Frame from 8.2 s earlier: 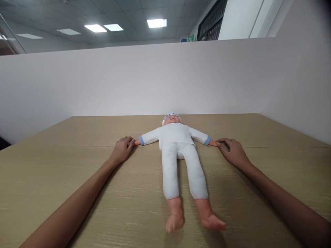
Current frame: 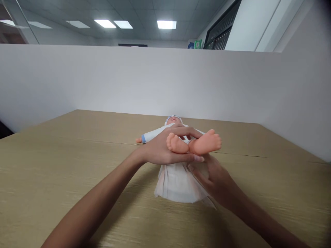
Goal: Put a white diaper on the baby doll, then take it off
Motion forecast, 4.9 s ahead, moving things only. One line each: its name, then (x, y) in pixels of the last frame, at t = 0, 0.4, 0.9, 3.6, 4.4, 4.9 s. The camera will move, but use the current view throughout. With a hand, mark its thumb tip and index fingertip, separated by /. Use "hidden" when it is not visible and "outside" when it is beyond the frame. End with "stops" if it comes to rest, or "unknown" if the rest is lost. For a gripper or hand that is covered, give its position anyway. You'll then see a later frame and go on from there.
baby doll in white outfit: (178, 145) (183, 149) (178, 151) (177, 164) stops
white diaper: hidden (181, 178) (181, 178) (179, 160) stops
left hand: (204, 163)/(204, 146) (196, 186)/(204, 166) (148, 190)/(164, 188) (166, 139)/(167, 143) (158, 148)/(159, 143) (200, 160)/(195, 152)

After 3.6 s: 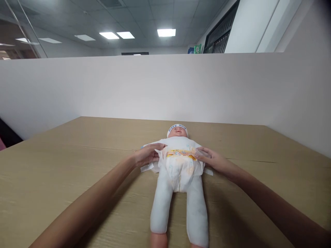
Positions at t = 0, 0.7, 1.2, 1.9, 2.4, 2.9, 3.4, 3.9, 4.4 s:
white diaper: (180, 168) (180, 170) (180, 170) (179, 172) (181, 172) (176, 171) stops
left hand: (166, 146)/(168, 149) (158, 155)/(160, 149) (203, 167)/(198, 158) (200, 171)/(195, 148) (182, 155)/(178, 139) (164, 150)/(164, 148) (150, 168)/(143, 169) (162, 153)/(155, 161) (169, 155)/(166, 161)
right hand: (196, 154)/(195, 152) (213, 175)/(208, 172) (206, 171)/(213, 172) (190, 153)/(194, 158) (196, 176)/(191, 159) (188, 163)/(186, 163) (164, 162)/(170, 163) (165, 161)/(169, 163) (163, 160)/(170, 162)

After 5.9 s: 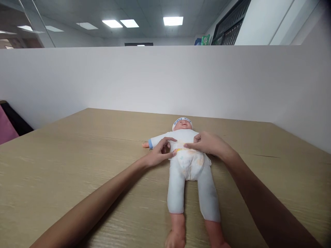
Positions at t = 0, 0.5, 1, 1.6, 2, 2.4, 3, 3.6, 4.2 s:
left hand: (177, 154)/(176, 142) (180, 159)/(187, 146) (181, 173)/(188, 155) (184, 177)/(176, 175) (183, 176)/(175, 179) (182, 175)/(182, 173) (183, 173)/(176, 165) (185, 169)/(181, 169) (182, 164)/(177, 167)
right hand: (185, 147)/(200, 149) (203, 157)/(198, 146) (197, 182)/(186, 169) (192, 181)/(197, 188) (192, 187)/(189, 178) (191, 186)/(189, 176) (196, 176)/(201, 170) (195, 174)/(196, 178) (198, 171)/(197, 174)

